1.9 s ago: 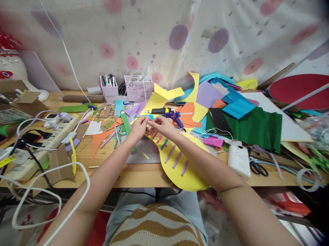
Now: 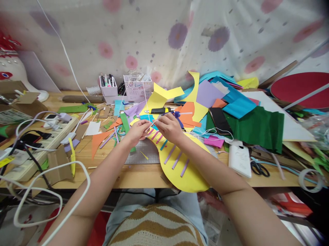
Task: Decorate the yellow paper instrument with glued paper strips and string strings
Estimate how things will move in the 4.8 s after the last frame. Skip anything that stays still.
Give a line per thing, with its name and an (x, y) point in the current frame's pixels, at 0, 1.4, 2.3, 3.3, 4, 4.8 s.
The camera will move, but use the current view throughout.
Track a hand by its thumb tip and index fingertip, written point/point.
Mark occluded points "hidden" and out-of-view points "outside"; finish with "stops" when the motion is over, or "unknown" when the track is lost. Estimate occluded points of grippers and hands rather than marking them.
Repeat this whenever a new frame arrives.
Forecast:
left hand: (154, 122)/(151, 126) (149, 117)/(151, 120) (146, 118)/(145, 115) (149, 124)/(145, 119) (146, 121)/(137, 120) (148, 122)/(145, 121)
right hand: (155, 124)/(154, 127) (149, 124)/(151, 126) (152, 122)/(155, 124) (152, 122)/(153, 123) (147, 122)/(146, 123) (149, 121)/(153, 123)

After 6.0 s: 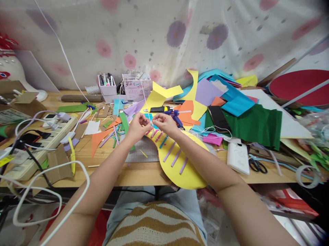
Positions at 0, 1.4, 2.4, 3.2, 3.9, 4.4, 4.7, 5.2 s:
white string: (151, 122) (149, 122) (148, 123) (153, 122) (138, 127) (146, 124) (151, 125) (154, 123)
left hand: (151, 125)/(145, 121) (147, 119)/(146, 126) (145, 122)/(143, 128) (151, 128)/(146, 129) (115, 106)/(117, 111) unknown
right hand: (152, 121)/(153, 122) (150, 124)/(153, 125) (147, 124)/(151, 124) (157, 116)/(157, 114) (157, 117)/(160, 121) (159, 114)/(161, 117) (148, 129)/(150, 132) (164, 113)/(159, 121)

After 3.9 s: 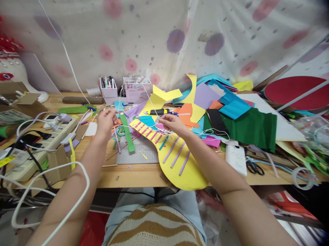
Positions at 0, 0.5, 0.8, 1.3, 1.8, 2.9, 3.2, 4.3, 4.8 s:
white string: (139, 128) (146, 126) (151, 126) (154, 125) (155, 106) (159, 103) (142, 91) (184, 122) (175, 146)
right hand: (157, 119)/(160, 123) (160, 116)/(162, 119) (148, 130)/(150, 133) (164, 115)/(159, 123) (184, 96)/(180, 106) (244, 86)/(253, 88) (164, 100)/(164, 92) (235, 132)/(241, 135) (217, 171)/(224, 172)

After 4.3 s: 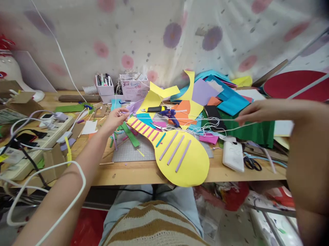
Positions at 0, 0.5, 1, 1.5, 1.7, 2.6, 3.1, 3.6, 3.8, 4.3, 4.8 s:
yellow paper instrument: (172, 151) (172, 150) (164, 143) (156, 140) stops
white string: (180, 119) (171, 143) (160, 135) (156, 135) (145, 132) (122, 119) (119, 117) (120, 118) (121, 124) (130, 125) (143, 136)
left hand: (132, 114)/(130, 112) (133, 119)/(131, 115) (123, 120)/(116, 119) (110, 113)/(107, 116) (116, 105)/(115, 107) (110, 114)/(112, 117) (109, 119)/(107, 120) (114, 120)/(109, 122) (113, 125)/(106, 126) (114, 127)/(108, 126) (116, 128)/(109, 125)
right hand: (232, 128)/(238, 131) (213, 167)/(221, 168) (196, 143)/(199, 149) (182, 131)/(182, 125) (157, 133)/(156, 125) (128, 121)/(131, 125) (127, 119)/(129, 123) (126, 117)/(128, 121) (128, 126)/(131, 128) (149, 125)/(149, 126) (173, 142)/(176, 144)

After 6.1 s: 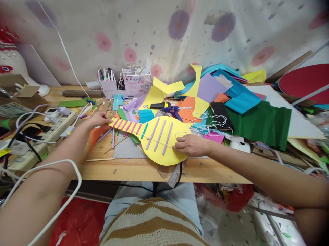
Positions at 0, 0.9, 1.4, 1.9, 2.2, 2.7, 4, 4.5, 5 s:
white string: (143, 136) (144, 128) (147, 96) (150, 101) (150, 99) (143, 97) (139, 101) (132, 93) (128, 111)
left hand: (116, 123)/(109, 121) (113, 118)/(107, 116) (137, 83)/(140, 87) (149, 99)/(147, 108) (149, 100)/(148, 108) (144, 103)/(141, 96) (132, 92)/(129, 92) (107, 79)/(99, 80) (92, 100)/(83, 102)
right hand: (178, 151)/(178, 151) (179, 137)/(176, 140) (151, 100)/(152, 101) (151, 100)/(153, 102) (148, 92)/(153, 96) (140, 97)/(144, 99) (141, 115)/(149, 115) (160, 105)/(163, 114) (172, 121)/(175, 127)

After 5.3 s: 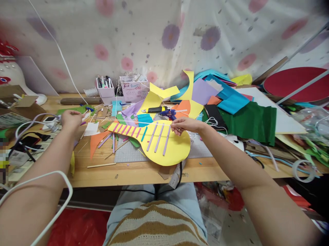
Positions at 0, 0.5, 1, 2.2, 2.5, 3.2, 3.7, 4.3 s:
white string: (129, 120) (127, 124) (157, 122) (160, 121) (158, 121) (145, 109) (145, 105) (137, 98)
left hand: (88, 115)/(81, 116) (89, 123)/(81, 120) (161, 114)/(159, 119) (158, 123)/(157, 125) (158, 122)/(157, 124) (142, 99)/(145, 101) (142, 98)/(143, 97) (125, 82)/(127, 84)
right hand: (170, 126)/(173, 131) (166, 127)/(170, 132) (155, 125)/(158, 129) (160, 122)/(162, 122) (159, 120)/(161, 121) (144, 104)/(146, 109) (144, 104)/(149, 112) (146, 108)/(149, 117)

